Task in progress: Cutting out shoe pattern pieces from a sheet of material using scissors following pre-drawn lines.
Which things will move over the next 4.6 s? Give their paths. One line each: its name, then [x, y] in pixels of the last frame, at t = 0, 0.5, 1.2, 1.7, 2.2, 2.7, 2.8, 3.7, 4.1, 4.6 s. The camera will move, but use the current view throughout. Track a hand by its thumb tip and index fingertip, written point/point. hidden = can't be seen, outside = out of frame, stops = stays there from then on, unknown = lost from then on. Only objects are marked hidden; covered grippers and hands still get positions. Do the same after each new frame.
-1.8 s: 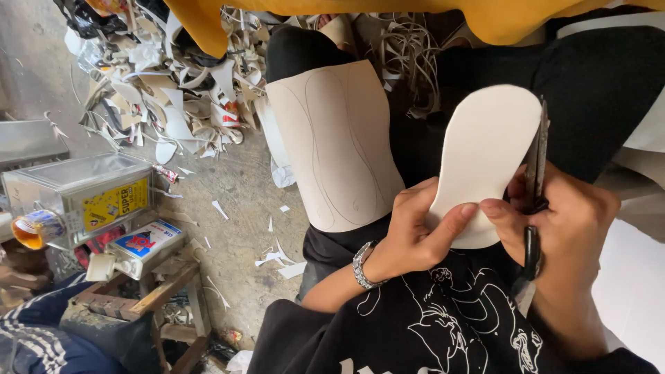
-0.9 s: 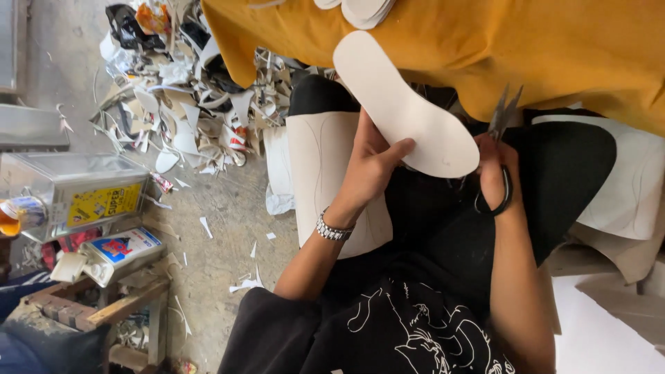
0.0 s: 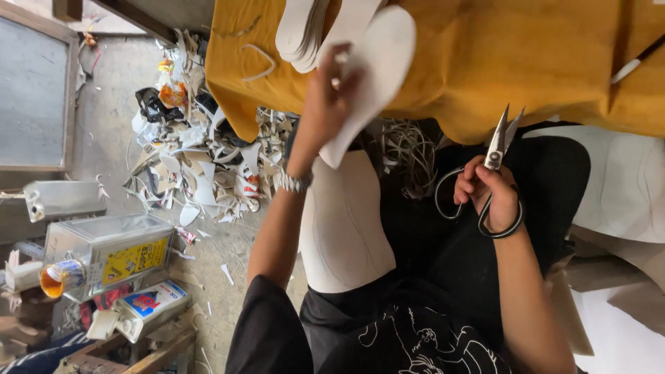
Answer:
black-handled scissors: [492, 164] [480, 168] [397, 201] [382, 195] [458, 176] [454, 322] [448, 314] [441, 288] [438, 275] [436, 278]
white cut-out insole: [369, 81] [362, 5] [336, 76] hidden hidden hidden hidden hidden hidden hidden
white sheet with drawn insole outlines: [345, 223] [345, 223] [335, 222] [337, 215] [367, 194] [371, 187] [372, 187] [372, 191] [373, 193] [371, 197]
left hand: [348, 79]/[350, 48] outside [288, 260]/[307, 256] [335, 274]/[297, 242] [378, 265]/[383, 242] [403, 240]/[418, 265] [405, 240]/[416, 266] [410, 239]/[413, 268] [411, 247]/[412, 262] [409, 245]/[416, 273]
right hand: [477, 168]/[469, 177] [462, 173]/[455, 182] [377, 200]/[381, 203] [359, 197]/[370, 199] [428, 184]/[441, 175] [437, 327]/[433, 312] [427, 312]/[427, 308] [416, 289]/[429, 296] [413, 274]/[433, 285] [414, 284]/[426, 291]

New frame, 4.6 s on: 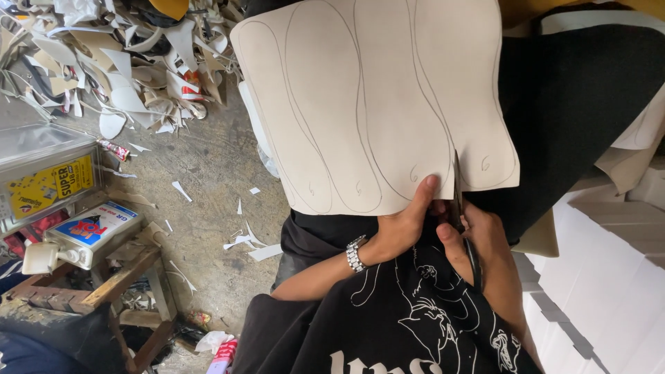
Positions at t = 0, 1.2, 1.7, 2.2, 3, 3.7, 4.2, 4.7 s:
black-handled scissors: [459, 213] [458, 197] [466, 194] [462, 184] [449, 168] [437, 159] [437, 159] [433, 152]
white sheet with drawn insole outlines: [376, 106] [370, 104] [367, 109] [361, 116] [369, 118] [379, 117] [382, 122] [378, 125]
left hand: [434, 177]/[437, 209] [438, 180]/[432, 164] [431, 187]/[430, 175] [433, 197]/[432, 177] [442, 206]/[441, 185] [429, 206]/[430, 241] [426, 219]/[438, 257] [424, 223]/[437, 262]
right hand: [440, 227]/[438, 223] [429, 198]/[456, 222] [434, 194]/[463, 212] [433, 202]/[471, 208] [417, 164]/[444, 196] [416, 146]/[426, 186] [421, 142]/[421, 191] [415, 132]/[419, 182]

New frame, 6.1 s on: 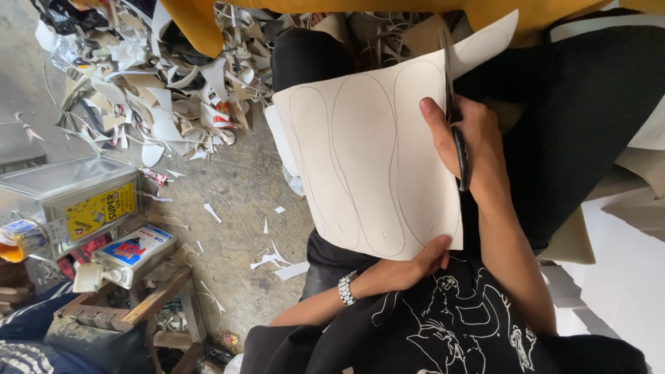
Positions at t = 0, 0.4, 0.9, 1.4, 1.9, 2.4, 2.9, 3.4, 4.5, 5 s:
black-handled scissors: [452, 112] [453, 128] [454, 148] [558, 180] [515, 206] [513, 214] [513, 216] [520, 221] [524, 223] [527, 221]
white sheet with drawn insole outlines: [372, 156] [348, 175] stops
white insole piece marked 6: [483, 45] [501, 38] [515, 54] [499, 175] [441, 172] [440, 168] [440, 171] [453, 186] [466, 205] [462, 212]
left hand: [445, 237]/[445, 271] [526, 120]/[507, 43] [516, 49]/[504, 51] [546, 173]/[527, 176] [475, 183]/[443, 205] [464, 175]/[446, 189] [465, 178]/[447, 196] [475, 196]/[465, 199] [482, 220]/[436, 235] [481, 220]/[464, 224]
right hand: [422, 96]/[442, 132] [459, 116]/[455, 110] [415, 146]/[442, 155] [512, 185]/[514, 184] [475, 201]/[494, 199] [481, 229]/[487, 205] [470, 232]/[497, 218] [471, 239]/[512, 229] [483, 270]/[513, 218] [479, 264]/[522, 214]

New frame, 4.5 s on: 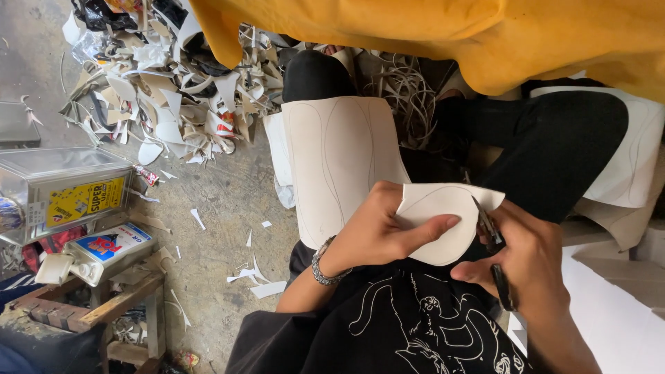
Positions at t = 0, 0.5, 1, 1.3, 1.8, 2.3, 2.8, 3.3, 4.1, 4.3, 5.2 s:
black-handled scissors: [490, 239] [493, 237] [498, 238] [500, 236] [474, 219] [481, 229] [483, 236] [492, 243] [493, 243] [493, 241] [499, 240]
white insole piece marked 6: [442, 218] [439, 224] [421, 230] [430, 222] [411, 180] [395, 195] [393, 202] [393, 196] [387, 175] [387, 174] [412, 178]
left hand: [453, 223]/[413, 235] [451, 221]/[437, 227] [447, 227]/[391, 223] [394, 234]/[425, 230] [457, 210]/[455, 206] [457, 200]/[463, 218] [464, 222]/[460, 225] [435, 216]/[448, 207] [433, 230]/[437, 209] [426, 227]/[444, 220] [431, 224]/[426, 187]
right hand: [452, 276]/[483, 237] [449, 271]/[490, 233] [450, 275]/[483, 224] [453, 262]/[489, 226] [438, 210]/[461, 224] [430, 247]/[463, 227] [435, 261]/[461, 235] [451, 272]/[476, 225] [446, 263]/[486, 244] [448, 266]/[481, 233] [451, 256]/[497, 240]

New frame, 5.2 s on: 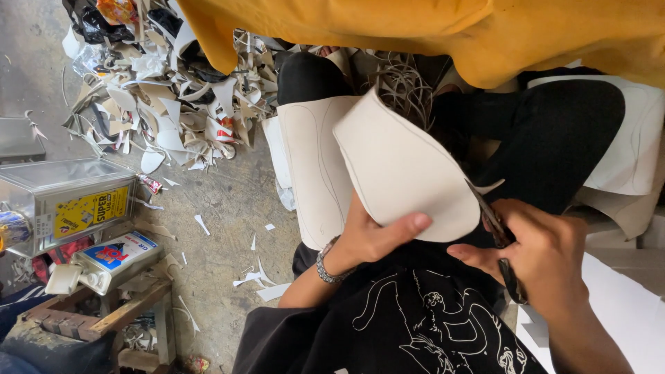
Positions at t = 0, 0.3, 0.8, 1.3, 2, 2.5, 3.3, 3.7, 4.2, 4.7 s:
white insole piece marked 6: [405, 171] [375, 152] [386, 151] [400, 145] [393, 147] [392, 149] [413, 158] [413, 161] [427, 174] [430, 177]
left hand: [426, 217]/[420, 180] [431, 191]/[413, 215] [435, 193]/[416, 218] [446, 199]/[435, 206] [433, 189]/[394, 227] [432, 187]/[397, 224] [453, 205]/[429, 232] [429, 180]/[405, 212] [442, 186]/[403, 225] [449, 193]/[412, 230]
right hand: [449, 249]/[495, 231] [447, 252]/[476, 202] [446, 252]/[495, 224] [449, 251]/[500, 220] [444, 258]/[495, 222] [441, 256]/[494, 231] [442, 250]/[501, 224] [442, 252]/[501, 238] [439, 253]/[490, 235] [441, 256]/[494, 235]

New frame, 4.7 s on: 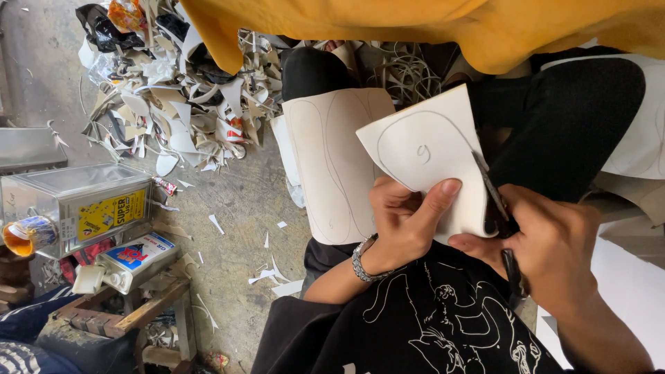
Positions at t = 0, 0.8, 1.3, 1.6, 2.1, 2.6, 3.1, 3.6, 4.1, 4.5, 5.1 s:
black-handled scissors: [503, 220] [504, 218] [502, 219] [497, 217] [501, 215] [503, 217] [505, 218] [505, 221] [506, 220] [521, 209] [486, 200]
white insole piece marked 6: [433, 164] [439, 173] [450, 183] [445, 182] [447, 183] [451, 192] [449, 197] [435, 205] [423, 209] [419, 212] [409, 138]
left hand: [453, 180]/[417, 220] [458, 191]/[436, 223] [458, 174]/[437, 207] [452, 176]/[435, 208] [454, 179]/[431, 214] [464, 187]/[462, 197] [464, 195]/[468, 191] [455, 205]/[444, 213] [445, 212]/[432, 220] [377, 185]/[408, 205] [471, 155]/[467, 146]
right hand: [449, 245]/[504, 223] [454, 236]/[501, 220] [452, 245]/[501, 213] [453, 241]/[498, 216] [452, 244]/[497, 202] [454, 249]/[498, 194] [457, 251]/[496, 198] [457, 255]/[518, 232] [455, 259]/[512, 221] [473, 231]/[514, 210] [433, 213]/[472, 205]

